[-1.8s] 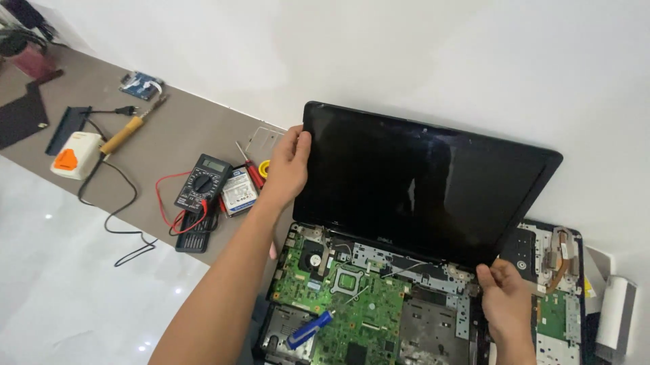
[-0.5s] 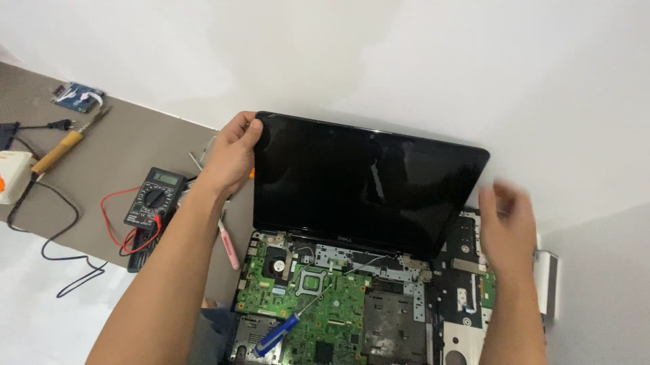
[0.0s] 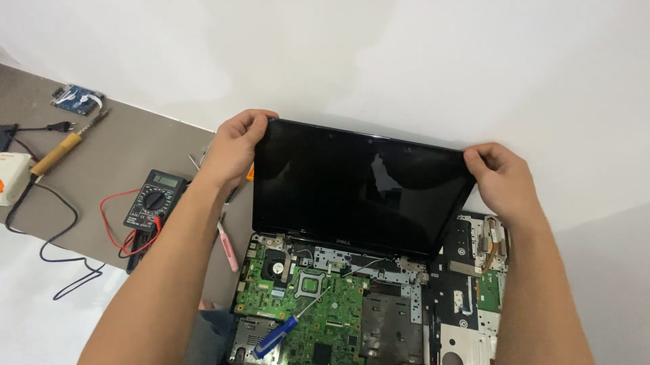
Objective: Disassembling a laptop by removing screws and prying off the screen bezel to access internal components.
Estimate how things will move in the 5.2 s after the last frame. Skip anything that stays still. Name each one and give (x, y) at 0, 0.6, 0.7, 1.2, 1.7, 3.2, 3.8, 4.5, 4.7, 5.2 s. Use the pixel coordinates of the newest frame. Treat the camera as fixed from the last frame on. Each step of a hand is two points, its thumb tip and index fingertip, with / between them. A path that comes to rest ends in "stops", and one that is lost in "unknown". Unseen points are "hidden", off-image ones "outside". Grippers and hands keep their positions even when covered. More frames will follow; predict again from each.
left hand: (264, 114)/(277, 117) (291, 121)/(287, 112) (297, 124)/(296, 118) (300, 123)/(293, 128) (309, 131)/(303, 128) (330, 136)/(327, 133) (331, 136)/(330, 133) (327, 134)/(327, 128) (330, 134)/(328, 128) (283, 142)/(277, 119)
right hand: (466, 153)/(464, 153) (396, 143)/(396, 144) (396, 143)/(397, 146) (355, 130)/(356, 136) (345, 135)/(352, 136) (474, 178)/(459, 175) (437, 245)/(432, 233) (430, 266)/(427, 248) (422, 273)/(426, 244) (423, 264)/(432, 251)

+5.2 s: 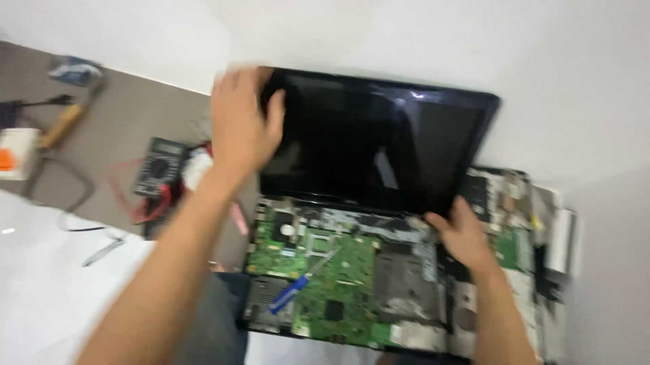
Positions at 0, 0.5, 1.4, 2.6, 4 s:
left hand: (278, 98)/(269, 72) (257, 191)/(265, 178) (255, 158)/(259, 147) (262, 85)/(274, 80) (261, 78)/(274, 80)
right hand: (432, 219)/(440, 205) (445, 212)/(442, 213) (461, 186)/(454, 185) (468, 170)/(465, 160) (452, 193)/(445, 188)

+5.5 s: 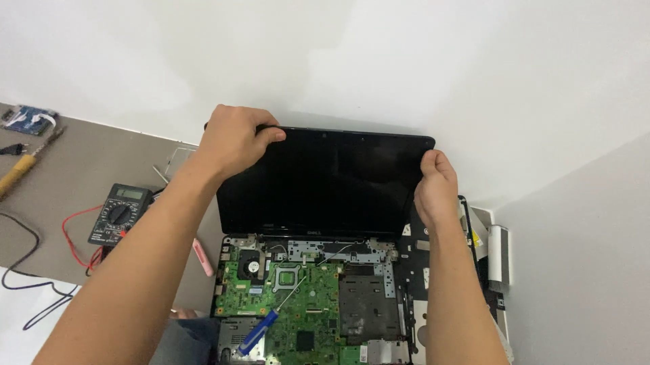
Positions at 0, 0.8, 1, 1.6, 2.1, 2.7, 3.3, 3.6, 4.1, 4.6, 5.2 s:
black Dell laptop with exposed motherboard: (313, 232) (326, 239) (326, 242) (320, 237) (321, 241) (317, 241) (328, 234) (336, 234) (315, 226) (316, 220) (316, 220)
dark grey tweezers: (190, 248) (190, 248) (190, 248) hidden hidden hidden hidden hidden hidden (164, 262) (119, 237)
left hand: (279, 132)/(276, 132) (432, 158)/(419, 136) (441, 159)/(416, 137) (438, 158)/(411, 144) (435, 153)/(417, 139) (421, 161)/(416, 138) (445, 160)/(438, 129) (464, 165)/(468, 131) (151, 246)/(145, 235) (166, 265)/(159, 270) (131, 243)/(119, 241)
right hand: (429, 149)/(417, 144) (435, 188)/(426, 181) (426, 184)/(414, 179) (404, 240)/(398, 231) (407, 227)/(396, 236) (402, 222)/(399, 209) (414, 217)/(414, 205) (422, 216)/(419, 206) (418, 214)/(418, 214) (445, 236)/(452, 229) (426, 243)/(429, 240)

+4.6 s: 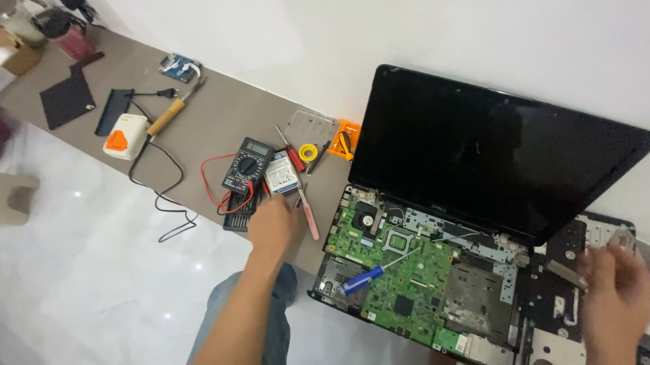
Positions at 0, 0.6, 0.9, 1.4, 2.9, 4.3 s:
dark grey tweezers: (296, 205) (280, 174) (289, 134) (303, 129) (427, 251) (435, 268)
left hand: (292, 209)/(284, 213) (278, 180)/(270, 176) (286, 131)/(286, 129) (301, 127)/(300, 125) (421, 254)/(427, 247) (422, 269)/(424, 281)
right hand: (602, 258)/(612, 252) (567, 260)/(572, 259) (582, 264)/(586, 263) (584, 264)/(588, 265) (470, 256)/(458, 253) (473, 260)/(459, 260)

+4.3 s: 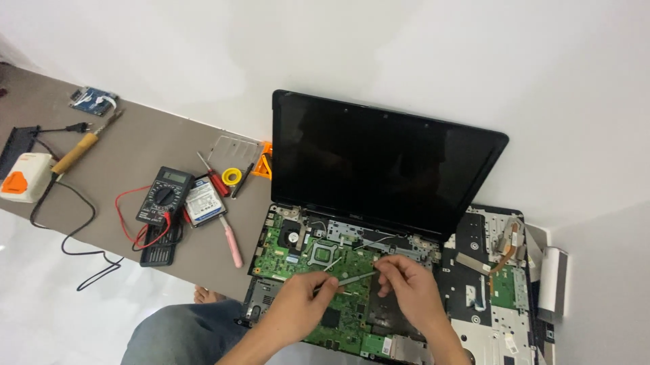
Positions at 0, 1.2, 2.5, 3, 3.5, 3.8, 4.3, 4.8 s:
dark grey tweezers: (355, 279) (318, 132) (324, 125) (331, 130) stops
left hand: (333, 282)/(339, 294) (308, 146)/(307, 148) (320, 138)/(314, 125) (325, 144)/(321, 133) stops
right hand: (384, 266)/(374, 268) (416, 249)/(395, 247) (429, 251)/(406, 258) stops

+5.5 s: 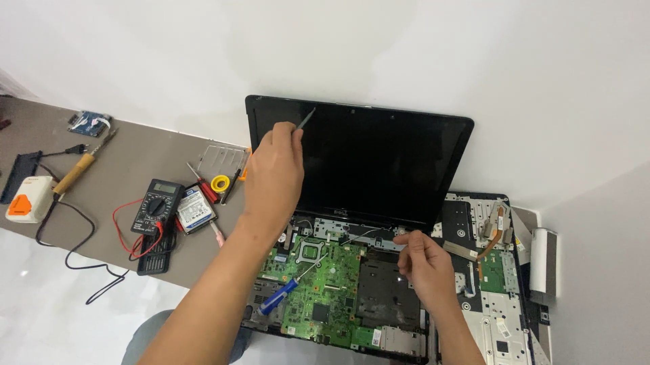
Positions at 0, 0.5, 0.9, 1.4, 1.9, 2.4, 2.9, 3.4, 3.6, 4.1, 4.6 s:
left hand: (298, 135)/(290, 133) (302, 134)/(301, 114) (306, 133)/(304, 118) (305, 128)/(293, 141) (306, 123)/(297, 124) (307, 122)/(296, 122) (311, 120)/(295, 130) (310, 126)/(294, 120) (304, 124)/(295, 132) (303, 128)/(301, 120) (304, 127)/(301, 128)
right hand: (415, 233)/(393, 244) (419, 232)/(397, 243) (418, 233)/(397, 244) (378, 259)/(379, 272) (372, 269)/(380, 279) stops

